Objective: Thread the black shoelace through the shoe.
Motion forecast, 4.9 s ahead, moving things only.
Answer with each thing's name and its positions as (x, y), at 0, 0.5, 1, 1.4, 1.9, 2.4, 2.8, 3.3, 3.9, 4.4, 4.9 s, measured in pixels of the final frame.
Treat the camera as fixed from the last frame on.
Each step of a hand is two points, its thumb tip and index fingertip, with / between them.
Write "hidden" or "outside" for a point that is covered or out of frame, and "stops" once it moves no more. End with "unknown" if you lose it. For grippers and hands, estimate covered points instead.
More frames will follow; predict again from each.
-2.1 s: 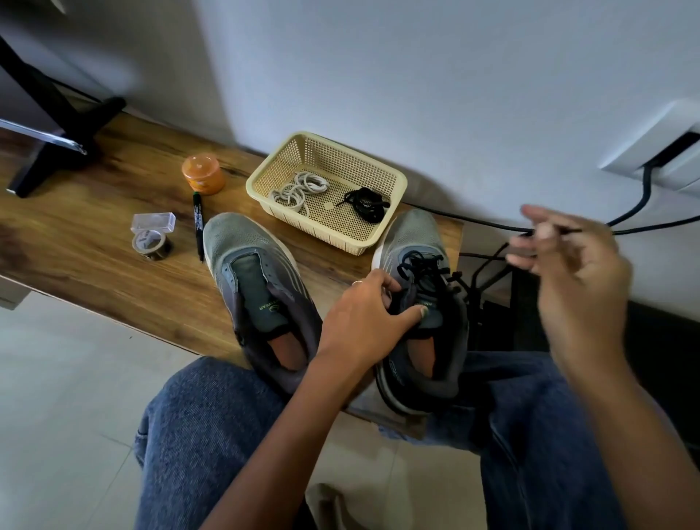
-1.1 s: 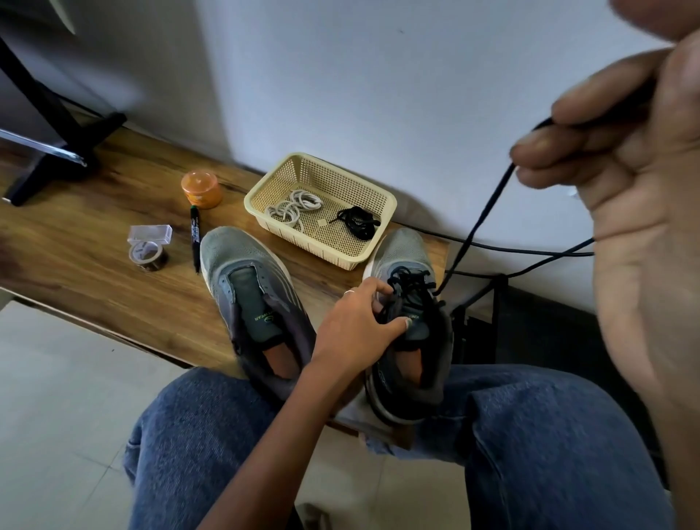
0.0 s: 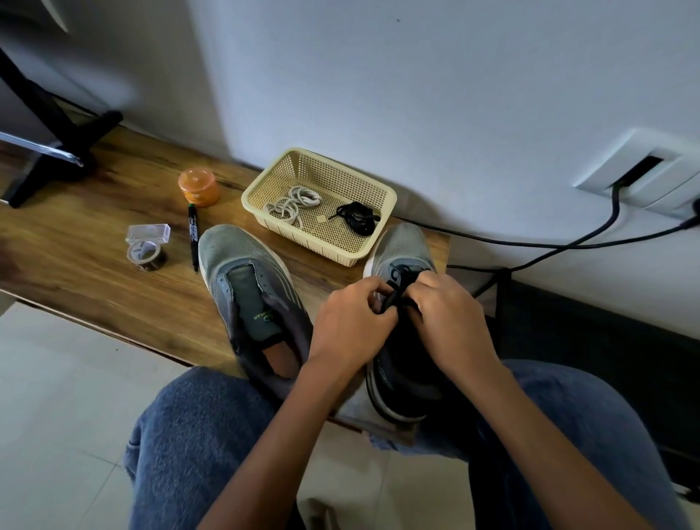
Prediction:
black shoelace: (402, 286) (416, 287) (402, 286) (408, 284) (429, 286) (400, 285) (419, 296) (430, 303) (430, 302) (424, 301) (443, 288)
left hand: (397, 303)/(396, 294) (392, 301)/(394, 294) (395, 297)/(393, 293) (383, 292)/(382, 285) (382, 293)/(385, 288) (386, 291)/(388, 290) (375, 288)/(372, 290) (393, 301)/(399, 274) (400, 283)/(398, 277) (402, 305)/(401, 290) (413, 311)/(389, 273)
right hand: (411, 310)/(415, 313) (441, 290)/(432, 288) (400, 301)/(406, 298) (425, 283)/(429, 293) (464, 270)/(470, 263) (403, 298)/(412, 304) (444, 295)/(449, 302) (473, 287)/(454, 272) (481, 287)/(466, 283) (436, 322)/(437, 311) (501, 225)/(489, 189)

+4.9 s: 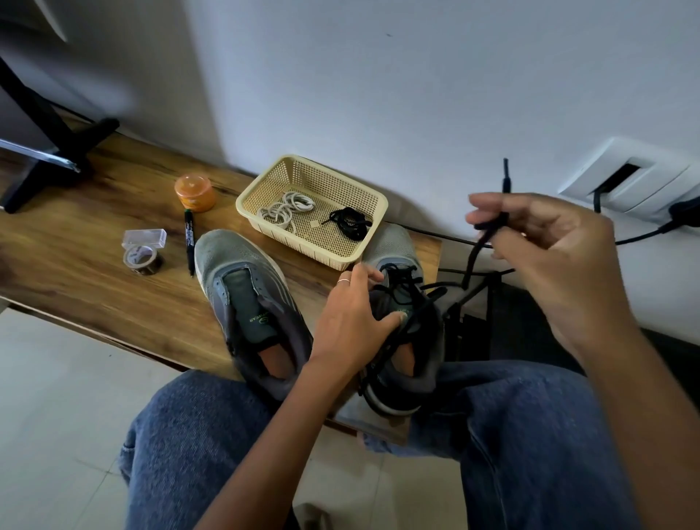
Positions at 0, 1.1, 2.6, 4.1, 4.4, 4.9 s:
black shoelace: (432, 288) (391, 297) (400, 302) (383, 296) (381, 295) (403, 304)
left hand: (406, 312)/(382, 275) (373, 299)/(374, 293) (359, 286)/(366, 292) (239, 236)/(245, 236) (195, 244)/(198, 240) (377, 294)/(375, 290)
right hand: (487, 229)/(474, 194) (391, 297)/(388, 300) (430, 320)/(425, 292) (447, 317)/(452, 330) stops

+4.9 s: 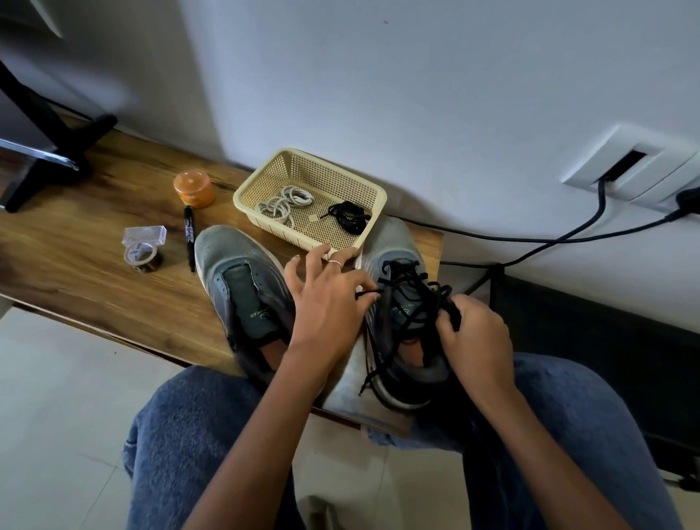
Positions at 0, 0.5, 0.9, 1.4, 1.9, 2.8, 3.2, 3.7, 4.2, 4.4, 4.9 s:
black shoelace: (405, 297) (411, 298) (411, 295) (412, 294) (415, 293) (445, 287) (441, 284) (411, 286) stops
left hand: (378, 288)/(376, 284) (357, 261)/(354, 256) (359, 268)/(355, 273) (367, 267)/(359, 267) (384, 276)/(381, 290) (367, 268)/(359, 267) (404, 303)/(387, 300) (380, 298)/(377, 295) (381, 297)/(379, 295) (381, 296)/(378, 293) (381, 299)/(382, 298)
right hand: (448, 310)/(452, 326) (454, 311)/(456, 324) (456, 311)/(460, 326) (450, 310)/(455, 322) (449, 287)/(446, 294) (603, 195)/(558, 214) (491, 249)/(469, 255) (399, 304)/(399, 299) (394, 299)/(392, 296) (396, 299)/(394, 297) (394, 303)/(392, 303)

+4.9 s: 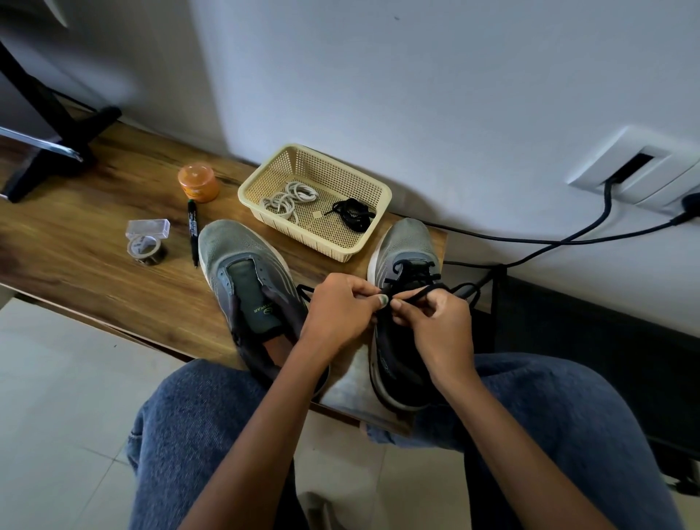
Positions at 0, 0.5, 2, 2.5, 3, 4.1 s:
black shoelace: (416, 285) (413, 286) (363, 288) (394, 282) (381, 282) (420, 284)
left hand: (385, 297)/(385, 295) (372, 291)/(386, 300) (231, 234)/(233, 235) (368, 260)/(364, 265) (317, 208)/(334, 244) (420, 286)/(427, 268)
right hand: (397, 301)/(396, 301) (392, 301)/(395, 296) (382, 326)/(388, 327) (381, 326)/(391, 327) (381, 326)/(391, 328) (435, 303)/(433, 285)

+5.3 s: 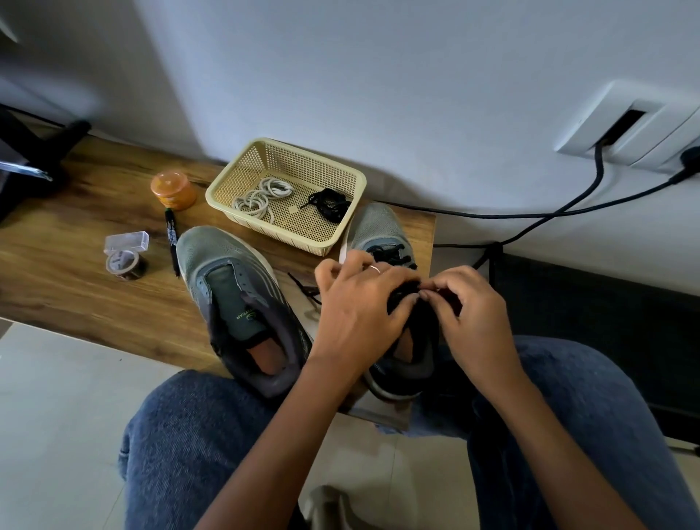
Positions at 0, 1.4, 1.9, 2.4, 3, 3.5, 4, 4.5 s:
left hand: (416, 287)/(415, 273) (398, 292)/(400, 292) (409, 286)/(406, 289) (405, 290)/(405, 290) (411, 290)/(407, 293) (416, 281)/(412, 292) (402, 288)/(406, 292) (410, 287)/(409, 291)

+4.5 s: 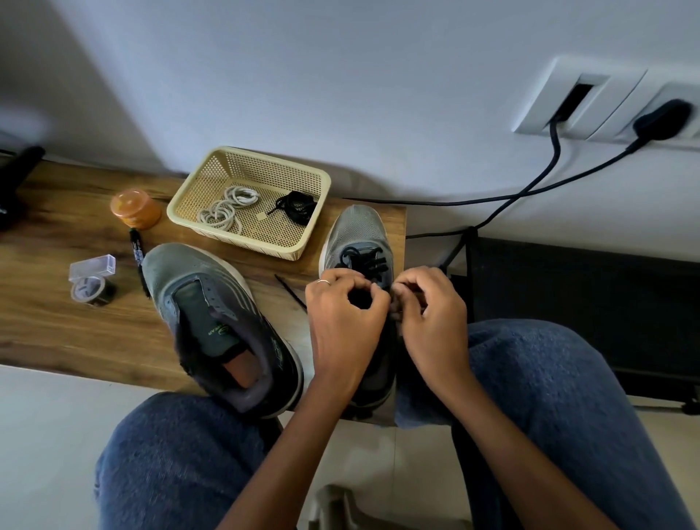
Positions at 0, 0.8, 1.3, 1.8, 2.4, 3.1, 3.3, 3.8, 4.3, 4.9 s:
black shoelace: (367, 268) (403, 279) (365, 279) (365, 279) (372, 272) (369, 271) (369, 270) (362, 268) (359, 267) (363, 274)
left hand: (378, 283)/(378, 288) (397, 289)/(354, 247) (348, 307)/(338, 265) (349, 304)/(331, 254) (337, 310)/(331, 258) (339, 312)/(333, 262) (342, 310)/(334, 262) (341, 316)/(340, 261) (341, 313)/(336, 259) (347, 313)/(338, 264)
right hand: (402, 285)/(397, 288) (586, 187)/(592, 174) (377, 309)/(382, 274) (380, 300)/(391, 294) (391, 264)/(389, 265) (386, 260)/(387, 260) (392, 243)/(391, 242) (342, 251)/(344, 253) (336, 253)/(332, 259) (370, 264)/(377, 259)

